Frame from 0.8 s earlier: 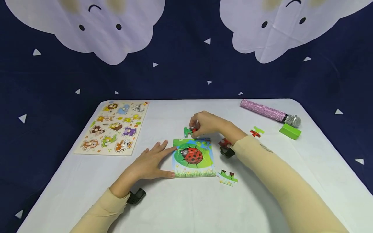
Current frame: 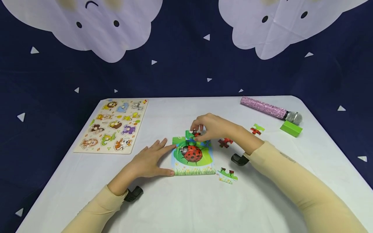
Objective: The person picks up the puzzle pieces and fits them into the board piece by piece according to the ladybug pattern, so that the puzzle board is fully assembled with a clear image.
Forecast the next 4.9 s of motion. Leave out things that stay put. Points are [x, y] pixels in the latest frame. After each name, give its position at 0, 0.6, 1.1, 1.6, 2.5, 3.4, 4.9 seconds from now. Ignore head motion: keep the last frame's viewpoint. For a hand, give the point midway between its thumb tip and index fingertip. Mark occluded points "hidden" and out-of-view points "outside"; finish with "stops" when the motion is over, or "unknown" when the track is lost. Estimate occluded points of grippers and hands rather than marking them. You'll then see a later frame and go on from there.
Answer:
green ladybug-head puzzle piece: [192, 136] [189, 149] [187, 155] [184, 156] [182, 155] stops
right hand: [194, 137] [195, 150] [192, 157] [189, 161] [184, 158] stops

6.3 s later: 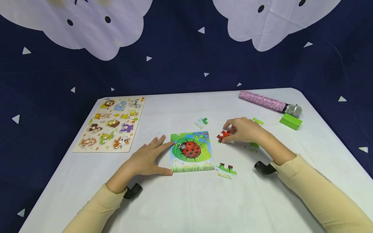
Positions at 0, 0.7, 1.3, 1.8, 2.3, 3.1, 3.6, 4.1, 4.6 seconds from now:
red spotted puzzle piece: [224, 136] [225, 135] [223, 135] [219, 134] [212, 138] [196, 147] [194, 149] stops
right hand: [224, 136] [224, 138] [224, 139] [220, 137] [214, 140] [200, 148] [197, 151] [196, 150] [194, 151]

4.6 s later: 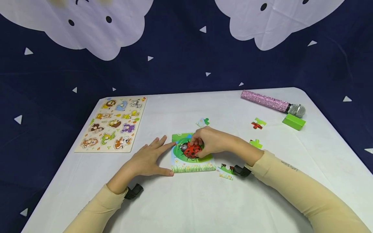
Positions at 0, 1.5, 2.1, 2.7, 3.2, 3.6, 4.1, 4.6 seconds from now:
right hand: [195, 152] [194, 152] [207, 137] [231, 131] [255, 131] [261, 126] stops

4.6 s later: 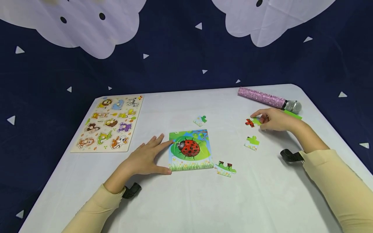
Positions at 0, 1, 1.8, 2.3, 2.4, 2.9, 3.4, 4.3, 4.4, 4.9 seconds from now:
red and lime puzzle piece: [253, 122] [253, 124] [248, 124] [234, 127] [231, 127] [215, 134] [206, 143] [201, 147] stops
right hand: [257, 123] [257, 126] [251, 127] [237, 128] [234, 129] [220, 136] [209, 145] [203, 150] stops

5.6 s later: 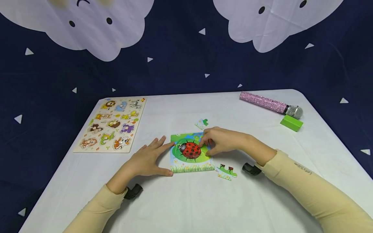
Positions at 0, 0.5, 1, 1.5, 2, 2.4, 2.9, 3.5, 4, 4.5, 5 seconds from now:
pale blue and green corner puzzle piece: [202, 123] [202, 123] [202, 123] [202, 123] [201, 123] [202, 122] [202, 122] [202, 123] [200, 126] [196, 130] [191, 136]
right hand: [204, 152] [203, 152] [202, 150] [201, 127] [200, 124] [200, 124] [201, 124] [203, 125] [201, 127] [195, 133] [191, 138]

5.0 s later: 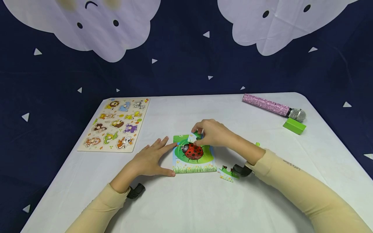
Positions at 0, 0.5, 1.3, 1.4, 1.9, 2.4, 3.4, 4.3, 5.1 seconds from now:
pale blue and green corner puzzle piece: [194, 137] [191, 142] [185, 153] [184, 154] [182, 162] stops
right hand: [194, 139] [191, 144] [186, 154] [186, 155] [183, 163] [182, 166] [182, 167] [182, 166] [199, 159]

